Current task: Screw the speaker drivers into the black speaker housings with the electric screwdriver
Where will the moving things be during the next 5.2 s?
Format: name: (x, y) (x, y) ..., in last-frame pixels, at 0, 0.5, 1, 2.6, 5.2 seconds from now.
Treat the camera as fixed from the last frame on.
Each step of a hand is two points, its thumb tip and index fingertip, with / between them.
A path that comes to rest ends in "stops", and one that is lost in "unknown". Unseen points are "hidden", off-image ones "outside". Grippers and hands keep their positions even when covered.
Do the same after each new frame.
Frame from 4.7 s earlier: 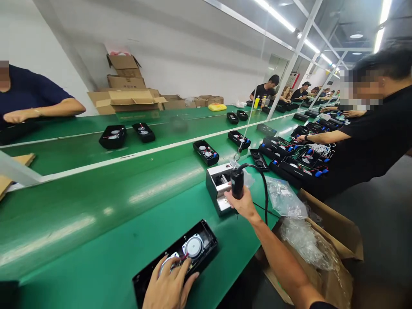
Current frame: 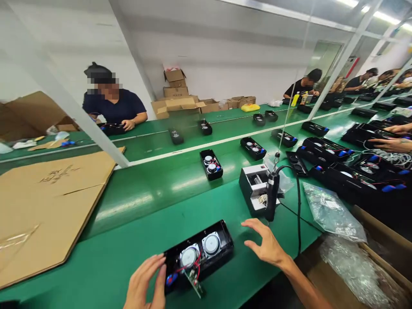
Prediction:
black electric screwdriver: (272, 194) (272, 194) (272, 194) (272, 194) (274, 183)
black speaker housing: (196, 254) (215, 247) (214, 249) (217, 227) hidden
left hand: (163, 267)/(160, 257) (194, 263)/(199, 255) (197, 263)/(205, 259) (201, 256)/(203, 250) unknown
right hand: (247, 241)/(240, 226) (220, 258)/(218, 257) (225, 253)/(217, 262) (210, 253)/(210, 246) (260, 191)/(266, 187)

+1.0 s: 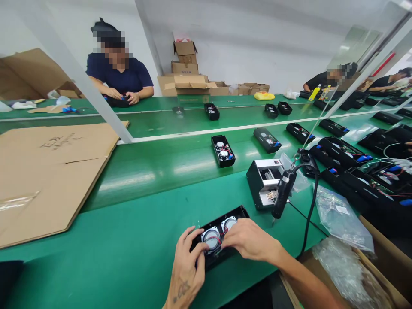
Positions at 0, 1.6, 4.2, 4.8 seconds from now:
black electric screwdriver: (283, 193) (283, 193) (290, 181) (268, 232)
black speaker housing: (218, 238) (220, 216) hidden (227, 229)
left hand: (200, 250)/(207, 246) (202, 242)/(205, 236) unknown
right hand: (229, 243)/(220, 251) (212, 241)/(212, 234) (274, 187)/(279, 184) (235, 241)/(239, 227)

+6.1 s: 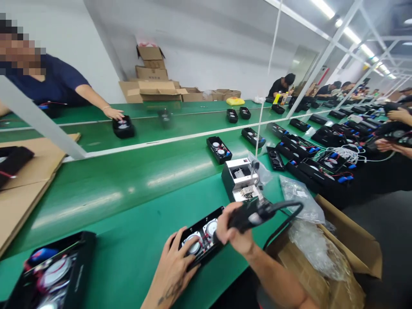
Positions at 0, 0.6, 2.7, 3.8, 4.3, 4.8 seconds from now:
black electric screwdriver: (248, 215) (260, 187) (247, 241) (254, 187) stops
black speaker housing: (203, 238) (203, 235) (193, 233) (190, 152) (191, 160) (191, 160)
black speaker housing: (55, 276) (55, 276) (55, 276) (55, 276) (55, 276) (76, 305)
left hand: (199, 258)/(198, 256) (209, 258)/(204, 250) (203, 253)/(204, 250) (196, 166)/(193, 162) unknown
right hand: (235, 212)/(235, 203) (244, 190)/(249, 187) (221, 246)/(227, 235) (228, 225)/(229, 224) (230, 227)/(230, 229) (212, 260)/(210, 233)

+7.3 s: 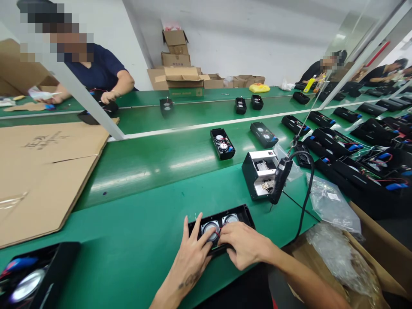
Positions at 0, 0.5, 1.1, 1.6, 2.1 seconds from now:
black speaker housing: (219, 230) (219, 217) (219, 217) (219, 215) (220, 220)
left hand: (214, 253)/(214, 242) (210, 236)/(206, 232) (213, 234)/(204, 231) (212, 234)/(204, 229) (212, 241)/(210, 237)
right hand: (228, 252)/(220, 250) (219, 231)/(208, 224) (214, 230)/(205, 219) (212, 232)/(209, 222) (219, 235)/(211, 226)

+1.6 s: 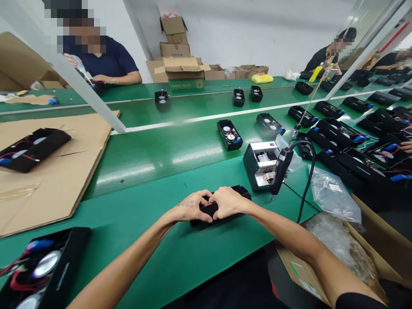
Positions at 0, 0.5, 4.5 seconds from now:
black electric screwdriver: (281, 171) (281, 171) (295, 193)
black speaker housing: (220, 204) (222, 209) (229, 211)
left hand: (213, 221)/(205, 217) (213, 228)/(211, 224) (217, 222)/(219, 222)
right hand: (213, 220)/(210, 211) (220, 222)/(212, 214) (272, 179)/(280, 170)

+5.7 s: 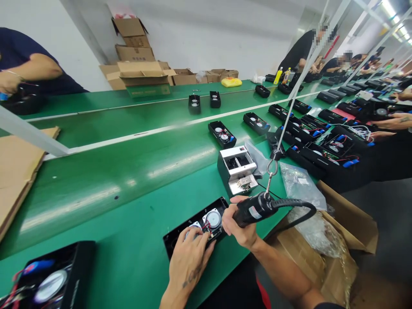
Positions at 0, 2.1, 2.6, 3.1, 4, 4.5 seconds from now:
black electric screwdriver: (252, 211) (252, 181) stops
black speaker housing: (198, 230) (173, 150) (183, 150) stops
black speaker housing: (51, 278) (51, 278) (51, 278) outside (182, 249) hidden
left hand: (210, 237)/(210, 236) (185, 158)/(180, 155) (132, 256)/(133, 247) outside (166, 259)/(166, 260) unknown
right hand: (224, 218)/(231, 203) (245, 206)/(250, 196) unknown

